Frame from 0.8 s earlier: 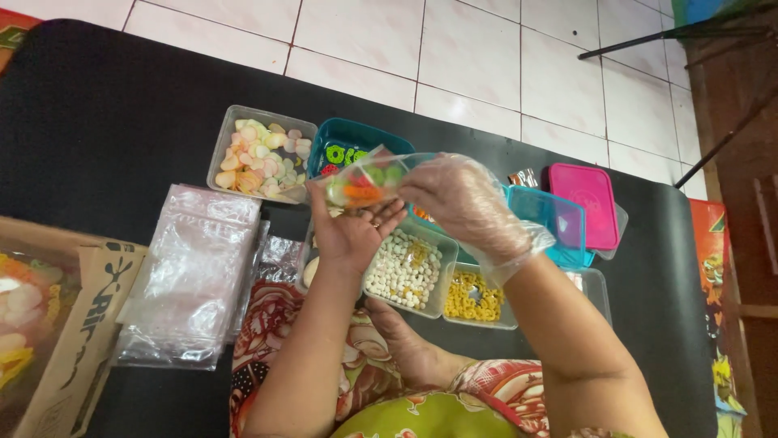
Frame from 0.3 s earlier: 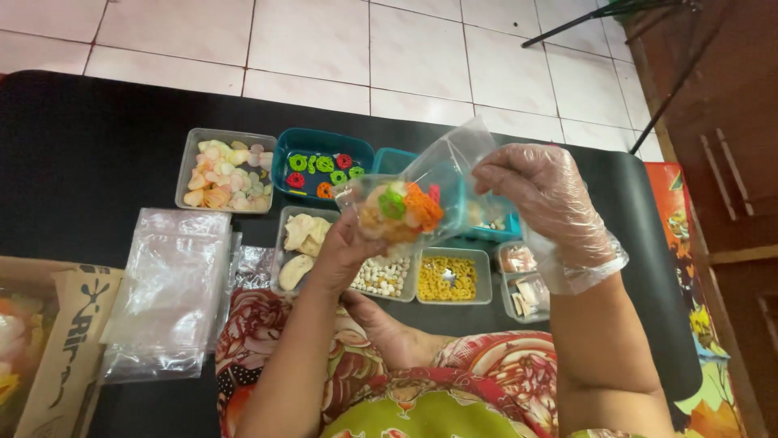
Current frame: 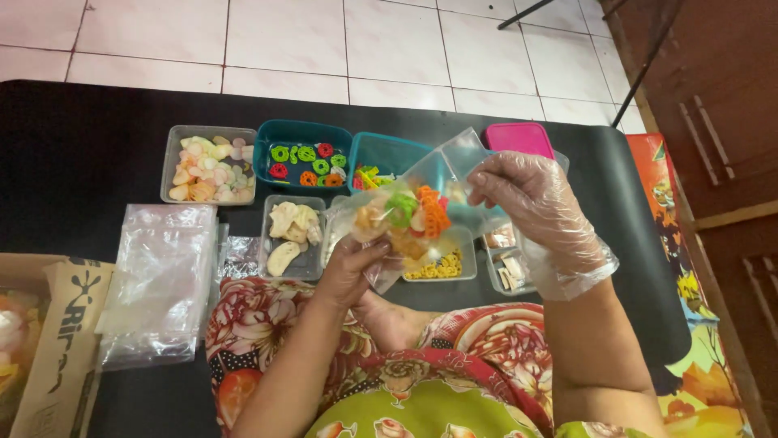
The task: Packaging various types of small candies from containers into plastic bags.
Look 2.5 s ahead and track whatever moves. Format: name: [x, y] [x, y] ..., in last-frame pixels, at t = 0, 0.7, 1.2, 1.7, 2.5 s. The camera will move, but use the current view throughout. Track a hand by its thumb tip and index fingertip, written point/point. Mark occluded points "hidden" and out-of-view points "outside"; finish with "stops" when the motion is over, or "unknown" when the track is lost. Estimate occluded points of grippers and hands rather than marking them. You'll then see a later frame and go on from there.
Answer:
clear plastic bag of colorful candies: [411, 213] [420, 266] [423, 277] [439, 280] [400, 281]
left hand: [383, 250]/[382, 223] [385, 276]/[386, 253] [394, 285]/[394, 260] [385, 286]/[346, 249] [406, 303]/[394, 246]
right hand: [476, 181]/[470, 186] [475, 281]/[455, 257] [466, 290]/[448, 282] [465, 289]/[452, 281] [428, 303]/[417, 287]

